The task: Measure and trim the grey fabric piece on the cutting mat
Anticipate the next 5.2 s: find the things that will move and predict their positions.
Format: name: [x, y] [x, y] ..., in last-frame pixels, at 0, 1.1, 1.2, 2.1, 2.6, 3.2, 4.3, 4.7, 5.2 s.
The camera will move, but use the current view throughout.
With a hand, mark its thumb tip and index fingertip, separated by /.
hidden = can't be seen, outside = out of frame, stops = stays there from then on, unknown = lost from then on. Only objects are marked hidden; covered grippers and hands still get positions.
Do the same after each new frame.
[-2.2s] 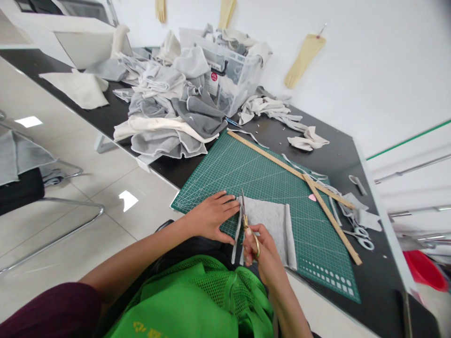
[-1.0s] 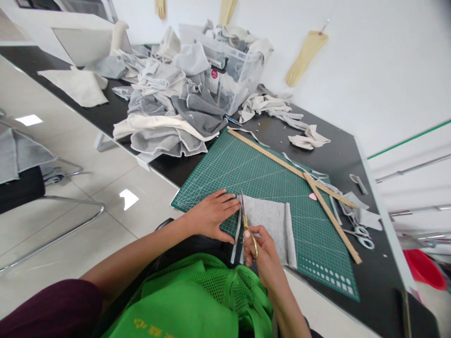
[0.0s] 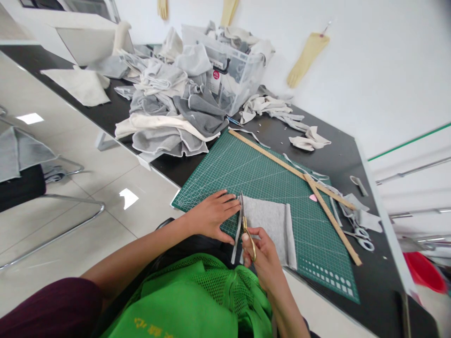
gold-handled scissors: [245, 223] [245, 215] [244, 215] [244, 216] [245, 215] [244, 215] [251, 218] [277, 223] [275, 196]
thin grey fabric strip: [237, 233] [237, 233] [237, 233] [237, 233] [237, 233] [237, 233] [238, 232] [241, 228] [248, 205]
left hand: [234, 243]/[243, 209] [234, 242]/[243, 209] [234, 241]/[243, 209] [233, 241]/[242, 209] [234, 241]/[244, 210] [233, 241]/[243, 210] [235, 243]/[245, 208] [239, 242]/[245, 210] [246, 204]/[246, 189]
right hand: [245, 233]/[245, 234] [246, 224]/[246, 229] [246, 224]/[246, 229] [244, 226]/[244, 228] [248, 222]/[247, 227] [245, 223]/[245, 226] [257, 224]/[254, 229] [276, 231]/[278, 234] [273, 200]/[275, 204]

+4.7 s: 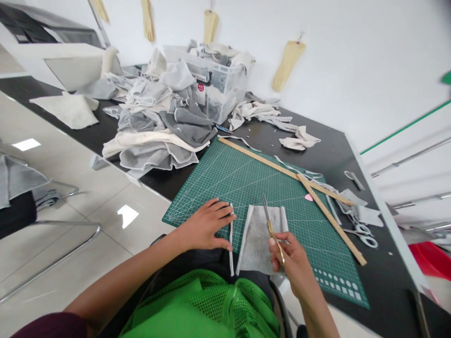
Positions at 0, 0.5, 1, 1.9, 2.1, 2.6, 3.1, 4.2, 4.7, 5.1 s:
gold-handled scissors: [271, 229] [266, 201] [274, 197] [304, 200] [298, 197] [285, 196] [284, 197] [283, 212] [297, 215] [301, 220]
grey fabric piece: [261, 238] [261, 227] [265, 223] [263, 219] [253, 209] [247, 209] [252, 203] [247, 194] [251, 196] [245, 193]
thin grey fabric strip: [231, 239] [255, 213] [266, 202] [279, 162] stops
left hand: [233, 254]/[238, 219] [239, 212]/[238, 196] [253, 192]/[245, 185] [269, 209]/[280, 198] [259, 197]/[267, 189] [269, 192]/[261, 192] [265, 197]/[273, 187] [265, 186]/[272, 177] [267, 192]/[272, 193] [270, 196]/[270, 193]
right hand: [270, 238]/[273, 240] [264, 205]/[268, 209] [273, 199]/[274, 205] [302, 201]/[301, 204] [297, 204]/[295, 204] [287, 205]/[285, 205] [285, 206]/[283, 208] [289, 222]/[290, 225] [296, 222]/[300, 228] [302, 232]/[307, 235]

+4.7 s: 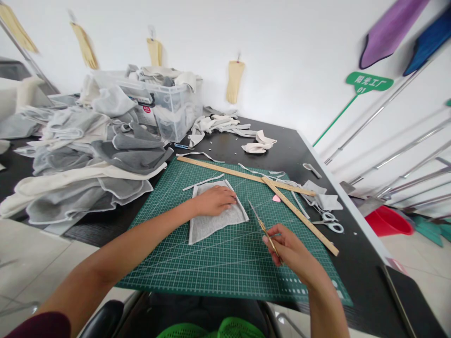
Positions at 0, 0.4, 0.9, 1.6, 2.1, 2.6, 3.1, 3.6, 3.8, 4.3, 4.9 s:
gold-handled scissors: [261, 225] [264, 231] [256, 239] [270, 242] [266, 241] [261, 238] [252, 294] [249, 293] [246, 289] [245, 283] [241, 279]
grey fabric piece: [216, 215] [209, 213] [209, 213] [210, 210] [209, 209] [201, 208] [202, 210] stops
left hand: [231, 206]/[237, 206] [235, 210]/[235, 206] [235, 214]/[242, 201] [237, 226]/[249, 219] [235, 232]/[246, 221] [235, 234]/[234, 236] [238, 236]/[238, 240] [237, 236]/[238, 240] [236, 234]/[239, 240] [234, 240]/[239, 239] [235, 241]/[239, 239]
right hand: [261, 235]/[268, 239] [266, 247]/[273, 247] [261, 259]/[264, 257] [274, 260]/[277, 261] [268, 258]/[273, 258] [261, 258]/[262, 244] [262, 329]/[256, 314] [253, 320]/[252, 309] [250, 312]/[249, 305] [247, 304]/[249, 303] [239, 302]/[241, 299]

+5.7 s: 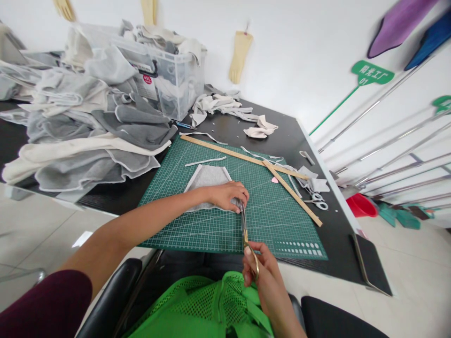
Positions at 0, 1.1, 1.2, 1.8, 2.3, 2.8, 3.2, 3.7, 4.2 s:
gold-handled scissors: [246, 236] [244, 238] [246, 238] [250, 258] [251, 253] [250, 247] stops
grey fabric piece: [212, 186] [212, 187] [212, 186] [217, 193] stops
left hand: [239, 213]/[244, 210] [239, 213]/[243, 211] [238, 214]/[243, 211] [243, 221]/[243, 219] [244, 224]/[247, 222] [244, 228]/[247, 223] stops
right hand: [246, 247]/[245, 249] [246, 251]/[245, 250] [247, 251]/[246, 251] [253, 277]/[249, 274] [254, 269]/[250, 264] [250, 262]/[249, 257] [247, 260]/[247, 258] [247, 261]/[246, 258] [248, 261]/[244, 261]

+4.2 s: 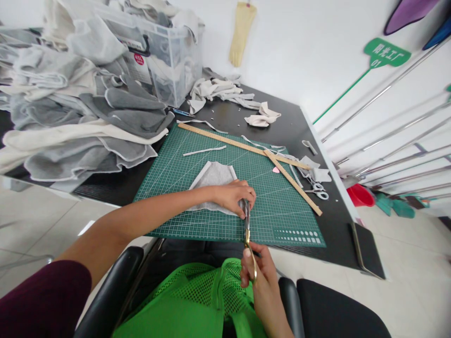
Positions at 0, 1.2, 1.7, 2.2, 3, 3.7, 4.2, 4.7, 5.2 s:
gold-handled scissors: [247, 236] [248, 238] [248, 239] [249, 241] [250, 243] [250, 243] [255, 246] [232, 241] [273, 227]
grey fabric piece: [215, 184] [216, 184] [216, 185] [216, 184] [217, 185] [217, 185] [217, 182] [234, 192] [249, 192]
left hand: [244, 220]/[248, 211] [245, 220]/[249, 208] [247, 210]/[249, 207] [250, 207]/[248, 208] [251, 206]/[248, 207] [249, 203]/[248, 205] [245, 203]/[241, 201] [242, 160]/[238, 167] [233, 168]/[233, 162]
right hand: [248, 249]/[245, 248] [248, 252]/[245, 251] [248, 253]/[245, 251] [248, 255]/[245, 254] [249, 259]/[246, 255] [251, 258]/[247, 255] [257, 261]/[253, 260] [242, 259]/[233, 255] [279, 235]/[276, 240]

